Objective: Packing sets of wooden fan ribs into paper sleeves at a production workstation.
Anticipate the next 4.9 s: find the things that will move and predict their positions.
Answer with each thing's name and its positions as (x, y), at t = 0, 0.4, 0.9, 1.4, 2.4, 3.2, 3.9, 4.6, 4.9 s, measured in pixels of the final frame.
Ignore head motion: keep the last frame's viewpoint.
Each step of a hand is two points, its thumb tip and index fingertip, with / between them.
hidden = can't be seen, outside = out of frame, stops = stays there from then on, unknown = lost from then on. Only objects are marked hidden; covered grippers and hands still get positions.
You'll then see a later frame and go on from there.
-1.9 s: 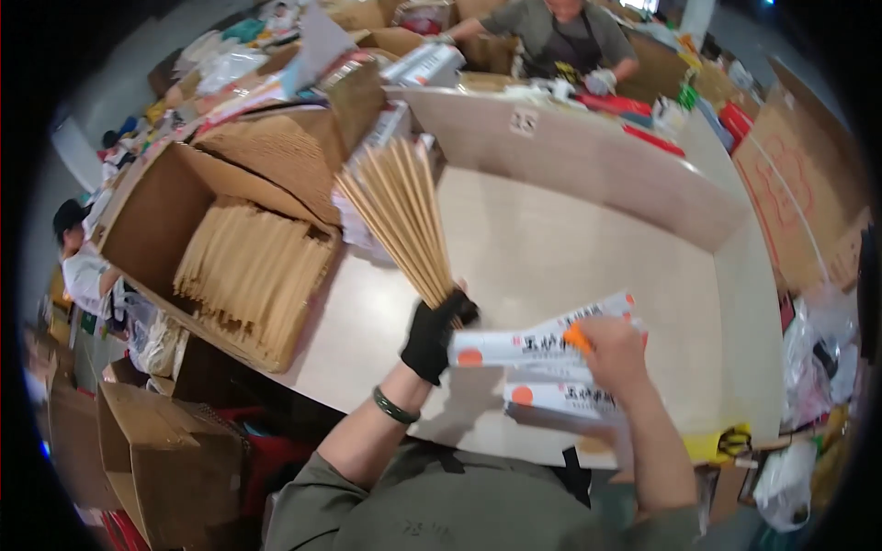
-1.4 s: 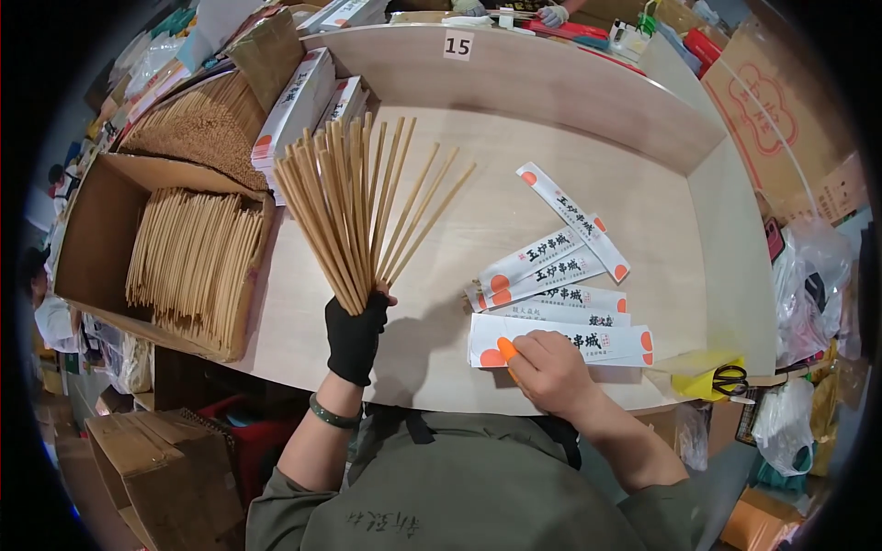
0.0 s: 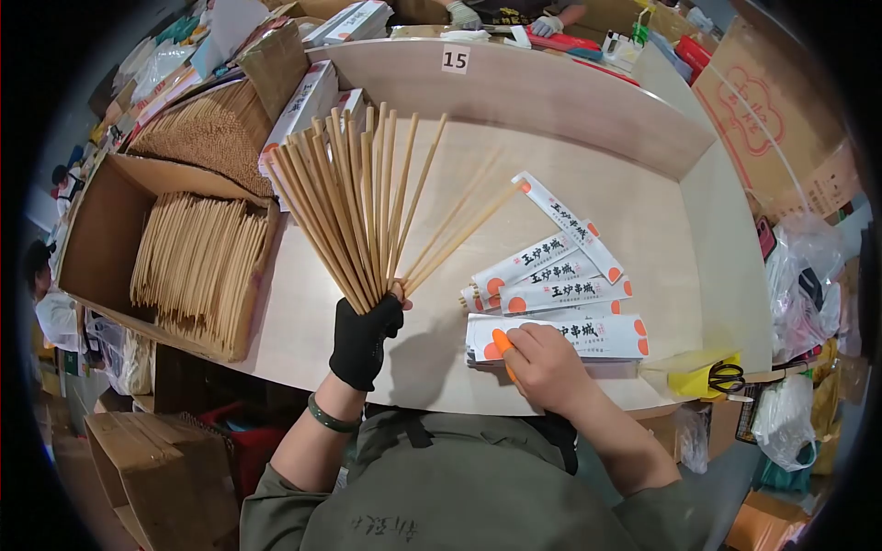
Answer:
bundle of wooden sticks: (358, 209) (368, 232) (346, 260) (392, 193) (366, 262) (369, 276) (373, 223) (368, 264) (365, 268)
white printed paper sleeve: (562, 335) (563, 331) (568, 314) (548, 312) (572, 284) (572, 284) (572, 284) hidden hidden
white printed paper sleeve: hidden hidden hidden hidden (564, 341) (571, 336) (577, 286) stops
white printed paper sleeve: hidden hidden hidden hidden hidden hidden (568, 346) (580, 315) (586, 330)
left hand: (397, 295)/(401, 291) (395, 318)/(388, 321) (355, 347)/(350, 346) (434, 283)/(440, 281) (365, 340)/(358, 339) (352, 351)/(344, 337) (390, 309)/(392, 307) (369, 337)/(363, 334) (354, 335)/(345, 321)
right hand: (513, 362)/(505, 345) (511, 349)/(514, 337) (514, 332)/(521, 331) (482, 328)/(486, 306) (515, 364)/(520, 358) (519, 356)/(525, 345) (519, 363)/(518, 352) (527, 331)/(542, 330) (531, 345)/(538, 338)

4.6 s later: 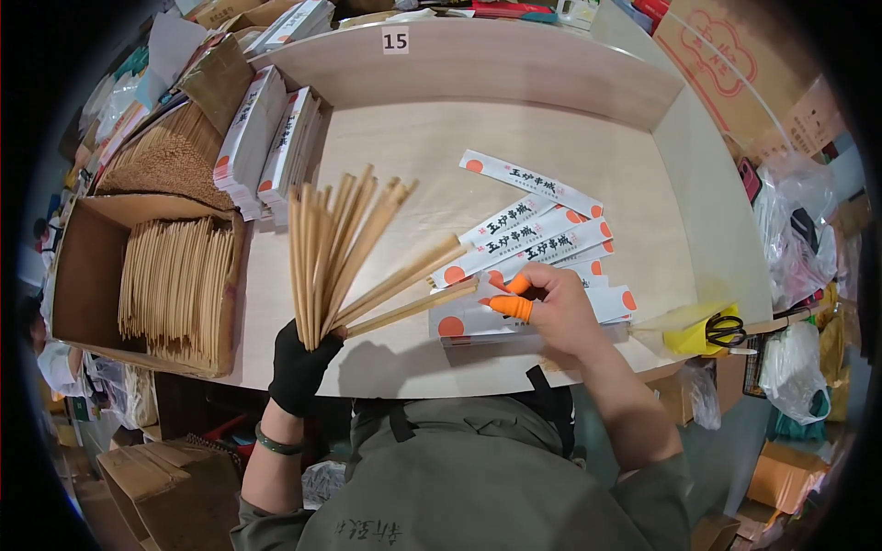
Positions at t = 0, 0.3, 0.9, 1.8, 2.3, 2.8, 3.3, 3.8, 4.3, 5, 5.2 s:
bundle of wooden sticks: (328, 259) (326, 264) (341, 193) (315, 250) (316, 197) (316, 227) (328, 284) (295, 263) (301, 222) (318, 218) (321, 227)
white printed paper sleeve: (551, 282) (559, 298) (542, 250) (542, 250) (542, 250) hidden hidden hidden hidden hidden hidden
white printed paper sleeve: hidden hidden (539, 309) (543, 284) (530, 273) (531, 248) stops
white printed paper sleeve: hidden hidden hidden hidden hidden (540, 306) (546, 304) (561, 280) (535, 282) (523, 270) (523, 270)
left hand: (340, 333)/(334, 330) (324, 333)/(314, 320) (370, 276)/(373, 280) (326, 329)/(322, 328) (364, 277)/(372, 277) (341, 304)/(344, 305) (318, 324)/(305, 310) (323, 313)/(317, 312) (344, 300)/(351, 298) (342, 290)/(348, 290) (339, 306)/(343, 311)
right hand: (496, 306)/(512, 304) (502, 321)/(509, 311) (480, 335)/(481, 315) (489, 310)/(503, 308) (466, 316)/(461, 292) (486, 327)/(489, 320) (489, 316)/(504, 309) (511, 297)/(521, 286) (478, 304)/(476, 291) (490, 337)/(491, 324) (492, 316)/(505, 309)

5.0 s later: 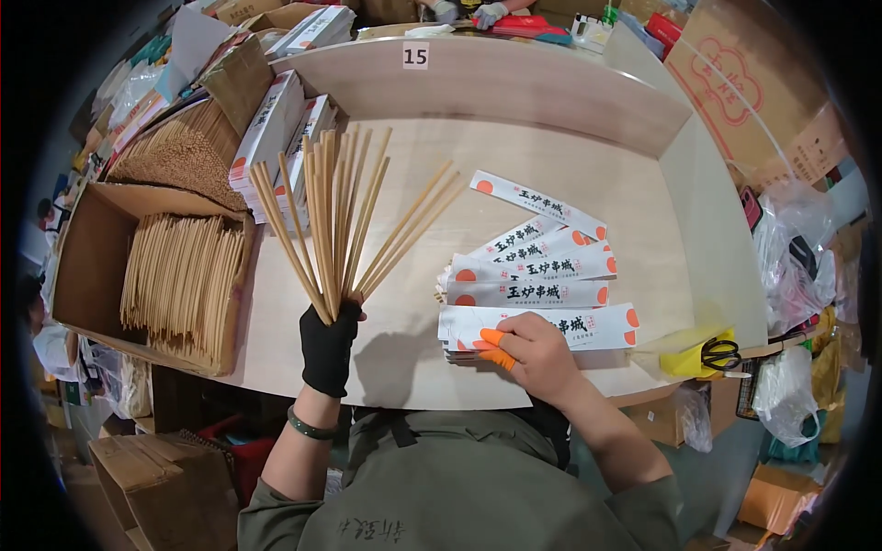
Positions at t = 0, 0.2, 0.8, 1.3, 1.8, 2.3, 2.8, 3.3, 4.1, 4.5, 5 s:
bundle of wooden sticks: (331, 227) (334, 237) (356, 264) (337, 251) (340, 256) (340, 225) (344, 249) (335, 267) (322, 219) (336, 302) (326, 290)
white printed paper sleeve: (539, 202) (539, 202) (539, 202) (539, 202) (539, 202) (539, 202) (539, 202) (539, 202) (539, 202) (539, 202) (537, 178)
white printed paper sleeve: (544, 328) (551, 323) (569, 313) (574, 302) (578, 302) (545, 256) (545, 256) (545, 256) (545, 256) (545, 256) hidden
white printed paper sleeve: hidden hidden hidden hidden hidden (546, 332) (551, 324) (562, 302) hidden hidden hidden
left hand: (350, 300)/(356, 300) (347, 315)/(350, 321) (337, 337)/(334, 329) (331, 327)/(326, 325) (335, 330)/(330, 320) (363, 291)/(367, 296) (359, 325)/(361, 324) (344, 359)/(342, 351) (379, 287)/(387, 277) (353, 333)/(362, 313) (358, 310)/(355, 310)
right hand: (493, 353)/(495, 341) (496, 333)/(508, 327) (501, 324)/(508, 313) (513, 316)/(525, 308) (507, 323)/(516, 311) (496, 362)/(488, 343) (496, 333)/(511, 329) (514, 315)/(526, 309) (422, 306)/(428, 258) (329, 336)/(344, 297) (533, 244)/(517, 202)

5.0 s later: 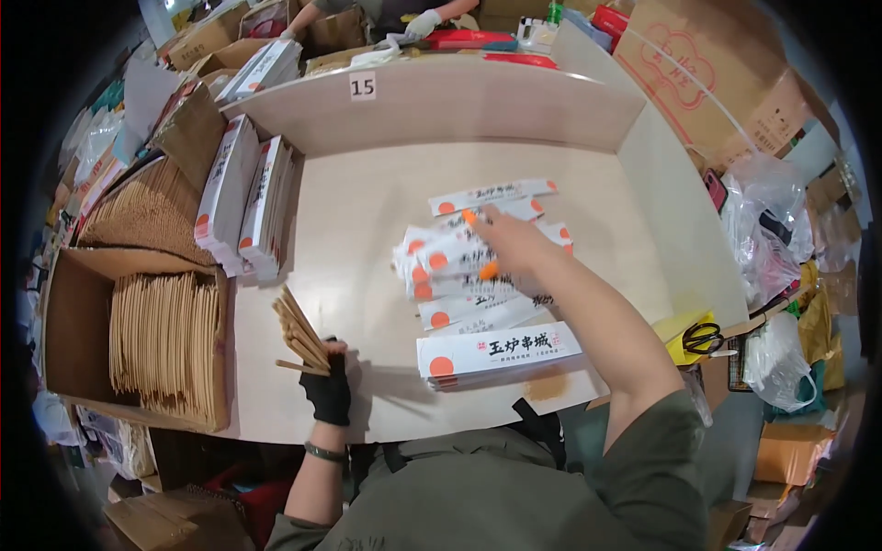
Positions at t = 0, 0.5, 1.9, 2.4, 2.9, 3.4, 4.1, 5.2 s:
bundle of wooden sticks: (303, 335) (320, 295) (327, 289) (323, 298) (302, 314) (305, 335) (287, 287) (276, 246)
white printed paper sleeve: (507, 347) (517, 347) (481, 288) stops
white printed paper sleeve: hidden hidden (508, 349) (510, 354) (513, 352) (514, 337) (520, 294) hidden
left hand: (337, 350)/(334, 350) (357, 353)/(363, 348) (362, 338)/(368, 344) (347, 350)/(352, 353) (333, 369)/(338, 371) (328, 396)/(328, 396) (347, 324)/(366, 313) (326, 296)/(328, 289)
right hand: (498, 260)/(476, 221) (475, 372)/(477, 367) (490, 390)/(469, 327) (467, 387)/(453, 374) (472, 387)/(470, 381) (480, 359)/(495, 351) (455, 335)/(453, 316) (456, 293)/(461, 263)

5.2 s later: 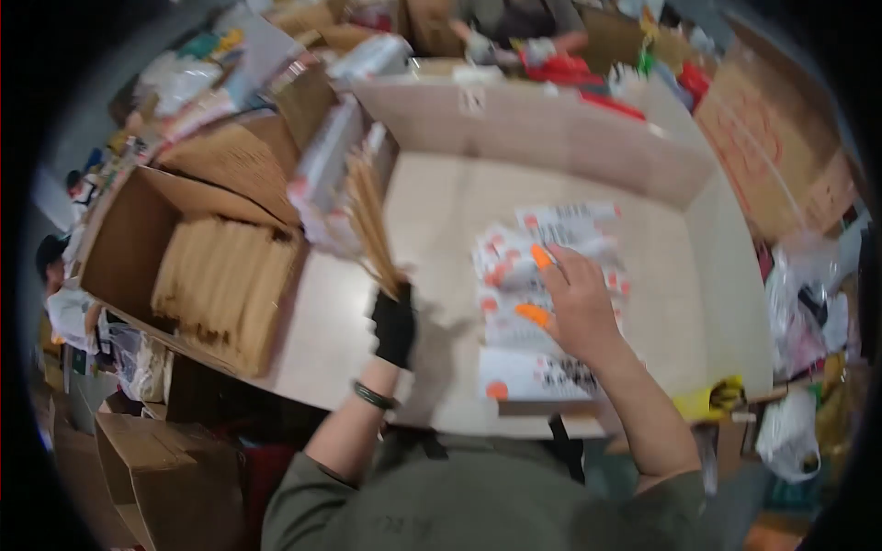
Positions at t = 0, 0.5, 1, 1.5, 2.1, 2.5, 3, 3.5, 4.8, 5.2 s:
bundle of wooden sticks: (372, 227) (413, 294) (380, 298) (368, 311) (346, 331) (387, 250) (396, 282) (391, 310) (414, 300) (414, 321)
white printed paper sleeve: (551, 375) (566, 378) (564, 375) (568, 368) (575, 365) (548, 346) (551, 318) stops
white printed paper sleeve: hidden hidden hidden hidden hidden (578, 365) (568, 368) (575, 360) (553, 343) (553, 343)
white printed paper sleeve: hidden hidden hidden hidden hidden hidden hidden hidden (568, 372) (585, 357)
left hand: (408, 286)/(409, 281) (399, 332)/(391, 325) (402, 352)/(402, 361) (383, 368)/(379, 369) (366, 371)/(356, 364) (435, 328)/(446, 332) (399, 337)/(407, 344) (391, 367)/(388, 369) (405, 353)/(407, 354) (387, 376)/(387, 375)
right hand: (533, 310)/(544, 284) (520, 406)/(522, 395) (522, 392)/(525, 387) (521, 373)/(531, 372) (522, 378)/(525, 370) (494, 363)/(491, 337) (525, 393)/(526, 383) (525, 371)/(537, 372) (522, 385)/(529, 378) (534, 365)/(549, 366)

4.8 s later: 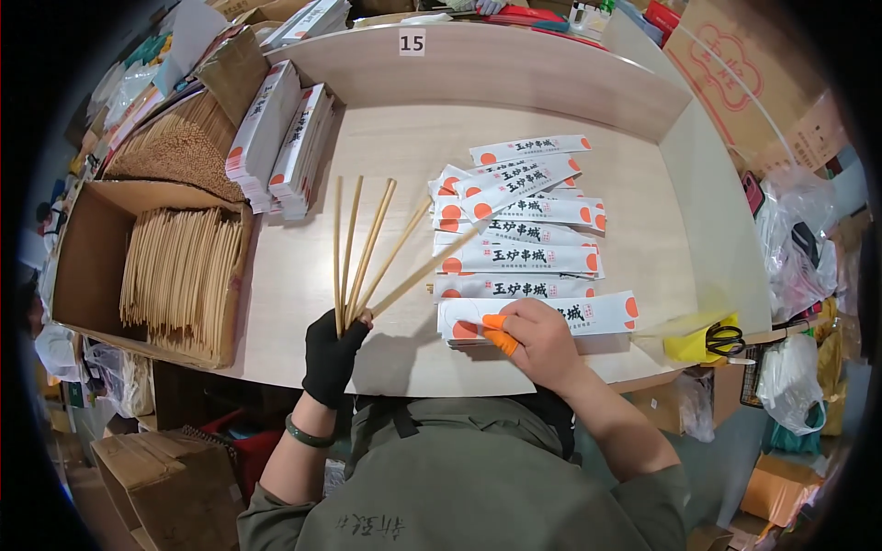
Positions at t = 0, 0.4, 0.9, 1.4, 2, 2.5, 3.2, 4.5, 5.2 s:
bundle of wooden sticks: (361, 255) (365, 278) (363, 281) (357, 276) (362, 192) (423, 230) (357, 226) (345, 214) (380, 278)
white printed paper sleeve: (543, 315) (559, 298) (559, 297) (555, 295) (515, 285) (519, 260) (514, 255) hidden hidden
white printed paper sleeve: hidden hidden hidden hidden (554, 314) (554, 314) (540, 320) (517, 259) (522, 277)
left hand: (360, 315)/(363, 315) (343, 343)/(344, 342) (334, 344)/(334, 346) (330, 342)/(331, 342) (387, 267)/(407, 254) (419, 292)/(423, 288) (362, 282)/(370, 283) (379, 275)/(391, 272) (366, 329)/(369, 334)
right hand: (491, 335)/(498, 327) (501, 311)/(518, 311) (502, 318)/(509, 307) (503, 313)/(509, 299) (453, 288)/(450, 269) (516, 284)/(519, 276) (495, 350)/(491, 337) (460, 307)/(466, 279) (489, 334)/(493, 321)

